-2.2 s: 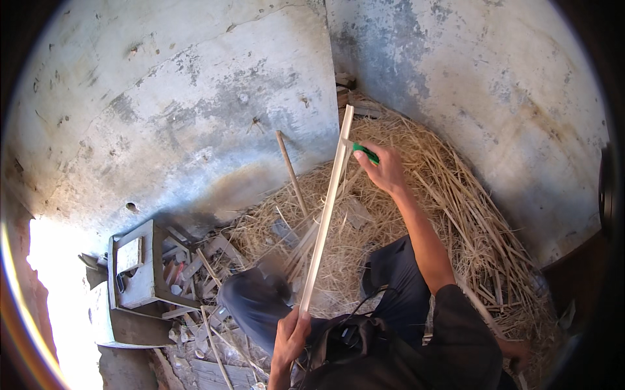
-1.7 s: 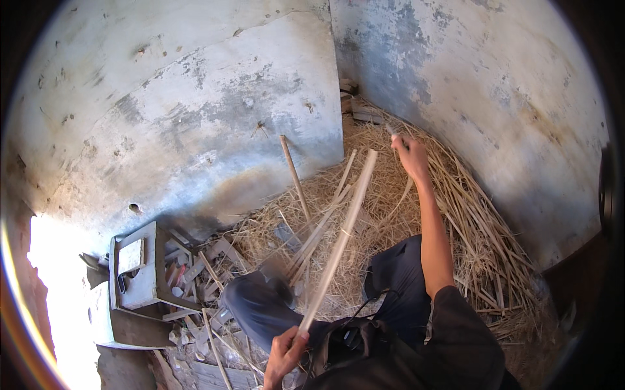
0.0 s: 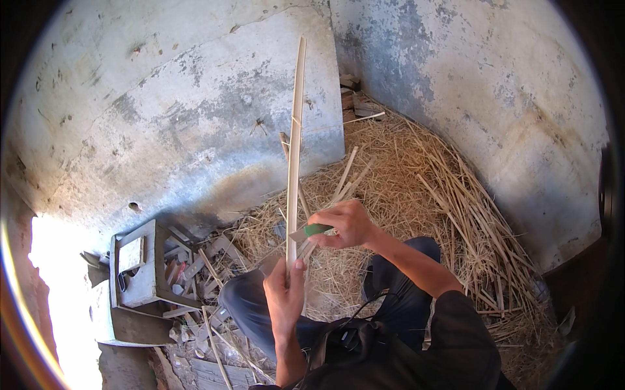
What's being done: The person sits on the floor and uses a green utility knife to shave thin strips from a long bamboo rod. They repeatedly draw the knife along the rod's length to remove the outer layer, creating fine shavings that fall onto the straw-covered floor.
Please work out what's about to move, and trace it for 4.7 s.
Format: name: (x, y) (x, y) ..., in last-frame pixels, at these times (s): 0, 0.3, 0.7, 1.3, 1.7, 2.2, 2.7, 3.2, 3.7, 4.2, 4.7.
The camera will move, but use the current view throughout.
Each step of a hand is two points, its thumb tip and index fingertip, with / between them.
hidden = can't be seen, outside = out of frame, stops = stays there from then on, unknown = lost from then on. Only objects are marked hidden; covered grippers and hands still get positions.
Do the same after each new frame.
long bamboo strip: (293, 185) (294, 187) (294, 192) (313, 208) (298, 202) (307, 204) (288, 209) (310, 210) (303, 215) (282, 217) (282, 200)
green utility knife: (312, 231) (313, 231) (315, 229) (369, 157) (353, 177) (348, 184) (386, 155) (369, 157) (385, 145) (365, 163) (331, 187)
left hand: (299, 260)/(301, 274) (297, 265)/(300, 277) (298, 269)/(303, 282) (304, 297)/(307, 308) (299, 290)/(303, 301) (305, 291)/(306, 300) (291, 288)/(296, 300) (297, 295)/(299, 306) (292, 297)/(291, 310) (282, 290)/(283, 304) (283, 272)/(282, 285)
right hand: (310, 240)/(314, 227) (311, 239)/(316, 226) (312, 235)/(316, 223) (363, 160)/(360, 166) (341, 187)/(337, 176) (333, 195)/(330, 198) (368, 155)/(363, 157) (356, 157)/(360, 136) (374, 145)/(368, 154) (358, 171)/(368, 158) (327, 189)/(332, 162)

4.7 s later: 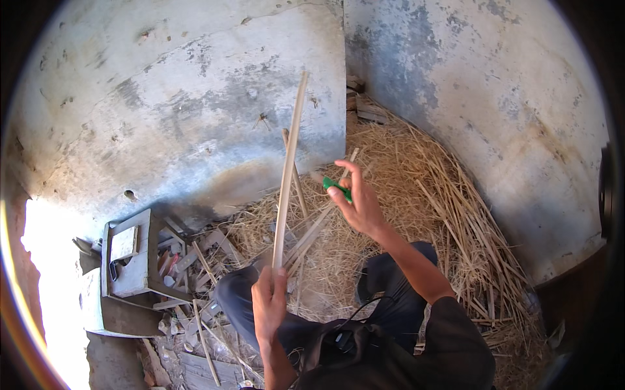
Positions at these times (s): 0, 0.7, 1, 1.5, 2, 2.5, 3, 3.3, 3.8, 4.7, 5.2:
long bamboo strip: (284, 197) (301, 180) (308, 182) (298, 185) (301, 180) (299, 183) (297, 189) (311, 203) (307, 214) (302, 233) (310, 198)
green utility knife: (335, 187) (310, 230) (318, 219) (306, 242) (309, 235) (310, 233) (308, 233) (341, 185) (339, 184) (376, 189) (348, 181)
left hand: (281, 270)/(279, 284) (287, 262)/(295, 280) (291, 269)/(294, 288) (298, 266)/(296, 270) (300, 272)/(297, 271) (299, 272)/(293, 273) (286, 269)/(289, 282) (293, 287)/(295, 300) (284, 301)/(285, 314) (280, 306)/(275, 316) (298, 283)/(295, 286)
right hand: (331, 189)/(337, 162) (309, 238)/(310, 227) (317, 226)/(318, 214) (305, 249)/(306, 236) (309, 240)/(309, 226) (310, 239)/(311, 227) (309, 240)/(311, 227) (336, 189)/(337, 181) (337, 186)/(337, 179) (371, 191)/(381, 190) (339, 187)/(337, 183)

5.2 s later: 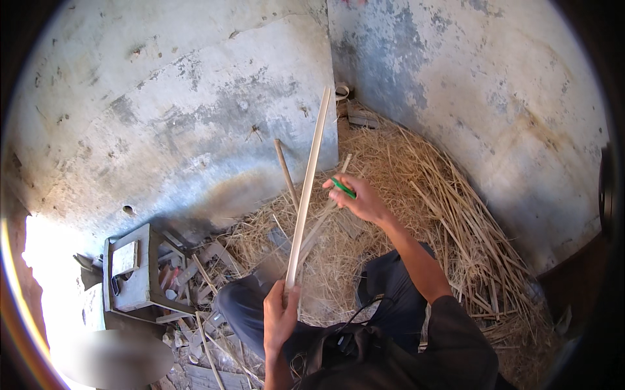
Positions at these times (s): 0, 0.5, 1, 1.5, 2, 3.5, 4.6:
long bamboo strip: (304, 205) (326, 198) (299, 178) (295, 175) (292, 176) (342, 223) (308, 209)
green utility knife: (341, 186) (349, 182) (315, 225) (308, 242) (307, 239) (388, 144) (368, 169)
left hand: (296, 289)/(294, 292) (309, 285)/(304, 279) (287, 268)/(293, 274) (287, 267)/(292, 271) (284, 269)/(295, 277) (300, 318)/(306, 327) (298, 283)/(300, 286)
right hand: (331, 193)/(330, 189) (329, 193)/(325, 190) (313, 232)/(311, 218) (307, 251)/(305, 237) (307, 247)/(307, 235) (385, 144)/(377, 153) (352, 177)/(344, 170)

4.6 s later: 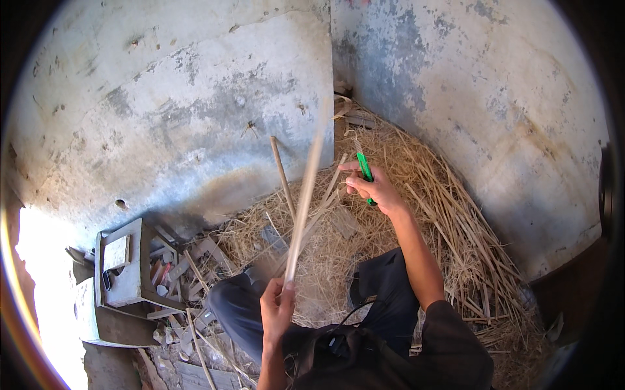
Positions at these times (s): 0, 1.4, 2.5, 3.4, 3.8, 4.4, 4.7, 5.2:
long bamboo strip: (303, 209) (284, 185) (294, 195) (306, 230) (307, 248) (309, 238) (315, 246) (311, 250)
green utility knife: (365, 170) (296, 244) (309, 222) (342, 162) (389, 158) (387, 147) stops
left hand: (290, 284)/(292, 287) (277, 267)/(285, 277) (282, 282)/(287, 293) (284, 315)/(286, 324) (281, 323)/(281, 328) (282, 302)/(281, 301) (283, 307)/(282, 306) (280, 307)/(278, 304)
right hand: (349, 178)/(341, 170) (297, 253)/(298, 239) (308, 230)/(311, 219) (338, 165)/(341, 163) (378, 157)/(385, 161) (375, 145)/(382, 129) (378, 146)/(376, 135) (377, 146)/(372, 145)

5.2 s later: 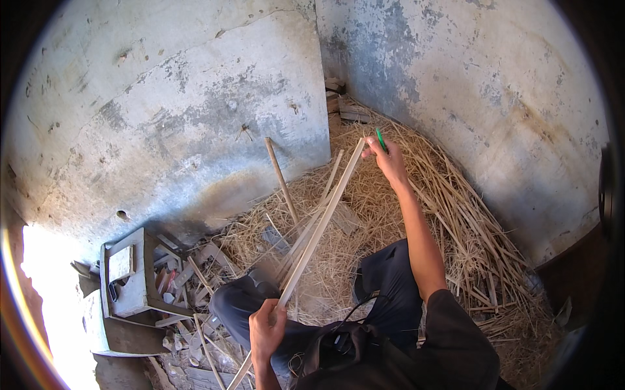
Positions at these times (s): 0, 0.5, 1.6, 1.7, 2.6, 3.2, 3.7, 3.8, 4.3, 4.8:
long bamboo strip: (310, 249) (315, 251) (316, 216) (317, 216) (277, 177) (275, 179) (284, 190) (284, 192) (294, 206) (299, 230)
green utility knife: (381, 141) (385, 145) (354, 165) (355, 165) (301, 237) (296, 242) (304, 221) (305, 222) (319, 191) (329, 177)
left hand: (283, 308)/(281, 305) (287, 309)/(285, 306) (295, 297)/(292, 284) (296, 297)/(293, 284) (271, 274)/(284, 279) (272, 273)/(287, 287) (278, 281)/(287, 300) (279, 283)/(289, 300) (282, 297)/(289, 315) (282, 320)/(288, 337)
right hand: (369, 141)/(364, 140) (376, 140)/(372, 143) (337, 167)/(327, 163) (337, 168)/(327, 165) (301, 243)/(298, 231) (298, 249)/(293, 237) (306, 230)/(302, 218) (307, 228)/(303, 216) (314, 205)/(312, 193) (327, 180)/(326, 173)

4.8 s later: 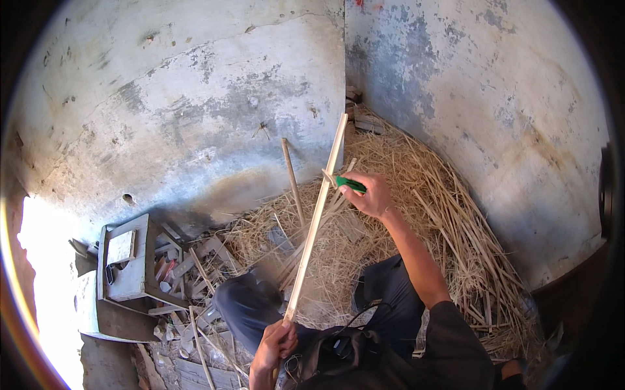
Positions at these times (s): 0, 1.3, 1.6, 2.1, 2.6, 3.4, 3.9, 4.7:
long bamboo strip: (312, 232) (327, 204) (357, 255) (312, 252) (329, 245) (324, 200) (330, 211) (297, 188)
green utility knife: (346, 182) (350, 198) (337, 214) (338, 211) (342, 218) (369, 177) (357, 190) (312, 237)
left hand: (287, 320)/(290, 337) (305, 296)/(299, 302) (325, 301)/(320, 299) (299, 293)/(291, 301) (304, 298)/(296, 307) (299, 301)/(300, 311) (305, 302)/(314, 299) (296, 269)/(294, 260)
right hand: (344, 185)/(343, 179) (348, 207)/(355, 203) (339, 223)/(344, 216) (337, 219)/(340, 211) (345, 225)/(351, 218) (356, 181)/(343, 175) (338, 203)/(332, 195) (313, 244)/(316, 232)

